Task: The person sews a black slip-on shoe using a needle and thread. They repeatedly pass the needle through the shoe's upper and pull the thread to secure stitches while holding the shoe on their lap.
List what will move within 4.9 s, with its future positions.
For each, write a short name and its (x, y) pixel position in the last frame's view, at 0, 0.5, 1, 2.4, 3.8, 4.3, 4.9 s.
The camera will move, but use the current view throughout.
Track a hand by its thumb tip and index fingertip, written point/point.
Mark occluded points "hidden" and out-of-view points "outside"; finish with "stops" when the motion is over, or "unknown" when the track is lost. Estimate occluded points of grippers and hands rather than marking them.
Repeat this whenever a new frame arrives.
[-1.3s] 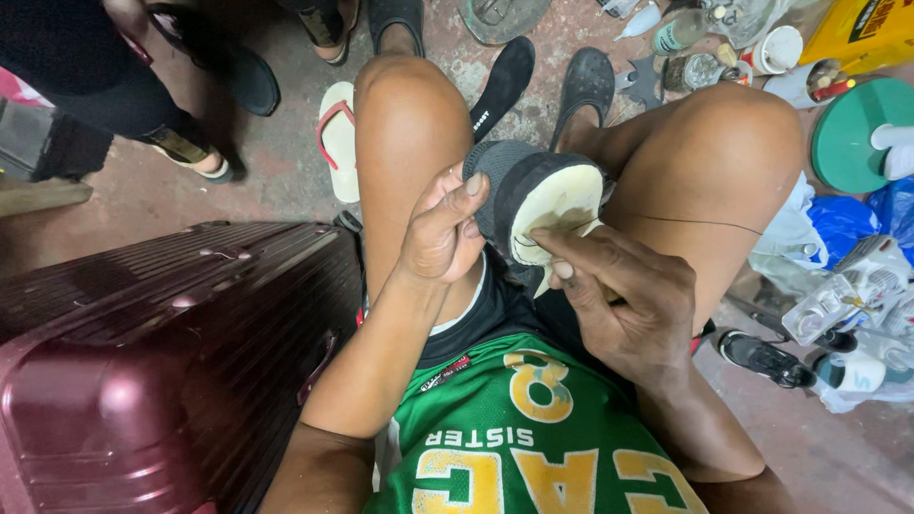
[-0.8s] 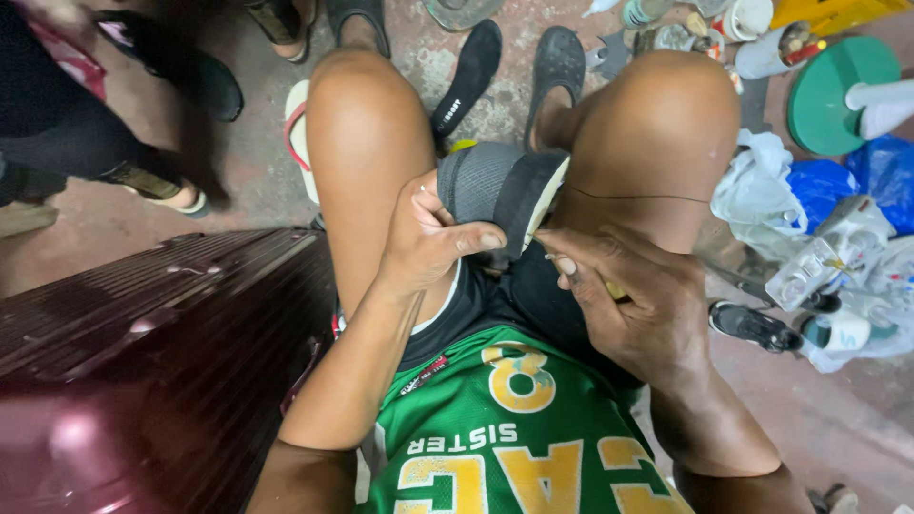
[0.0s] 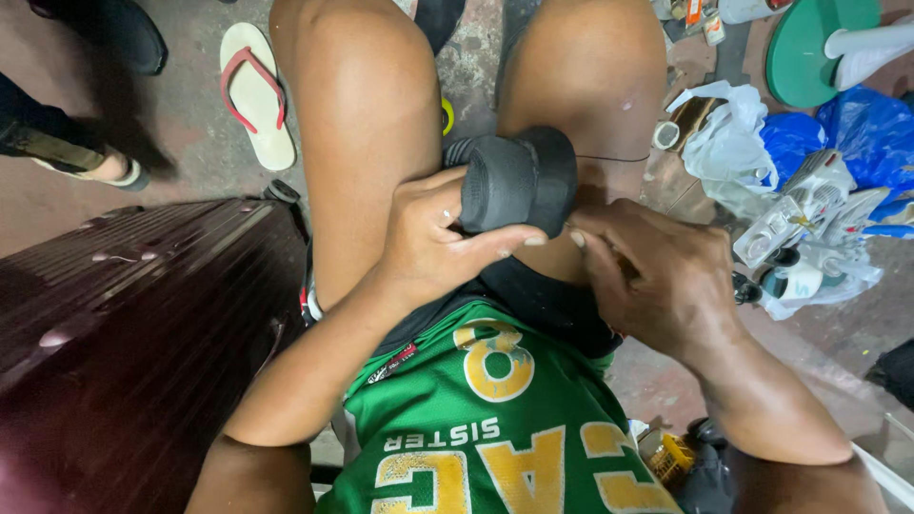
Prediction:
black slip-on shoe: (514, 181) (525, 187) (518, 181) (559, 173) (513, 173) stops
sewing awl needle: (600, 246) (600, 239) (584, 224) (660, 217) (594, 214) (584, 227) (572, 217)
black sewing thread: (611, 158) (615, 160) (609, 161) (692, 157) (602, 139) stops
left hand: (537, 236)/(525, 208) (543, 246)/(531, 217) (538, 235)/(522, 202) (523, 223)/(524, 209) (499, 213)/(503, 218) (502, 218)/(512, 211) (466, 219)/(464, 217)
right hand: (588, 235)/(582, 216) (627, 256)/(614, 243) (591, 233)/(592, 230) (632, 213)/(627, 200) (590, 221)/(582, 201) (582, 234)/(583, 216) (577, 233)/(577, 213)

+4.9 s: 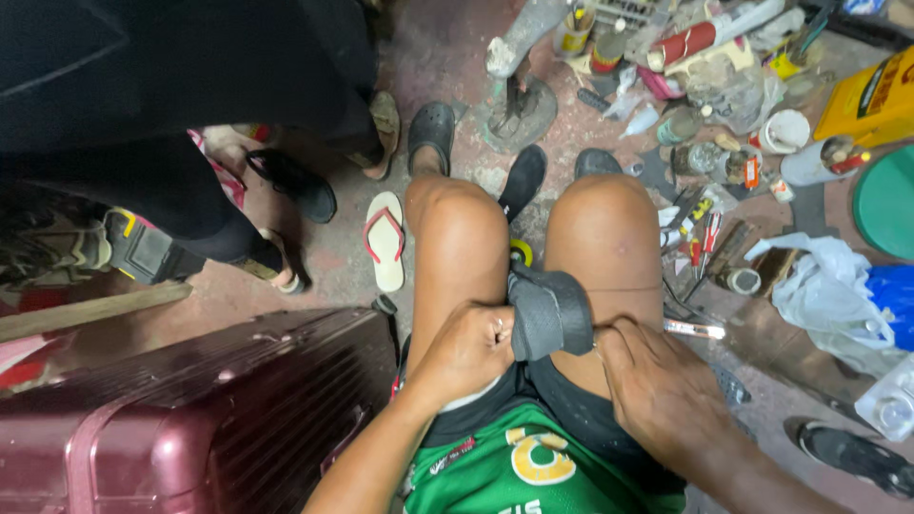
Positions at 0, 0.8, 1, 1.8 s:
sewing awl needle: (600, 347) (618, 339) (624, 340) (674, 348)
left hand: (515, 342)/(514, 340) (536, 341)/(539, 337) (533, 335)/(537, 334) (511, 329)/(502, 302)
right hand: (605, 361)/(603, 344) (605, 346)/(650, 334) (614, 353)/(661, 341) (640, 352)/(692, 352)

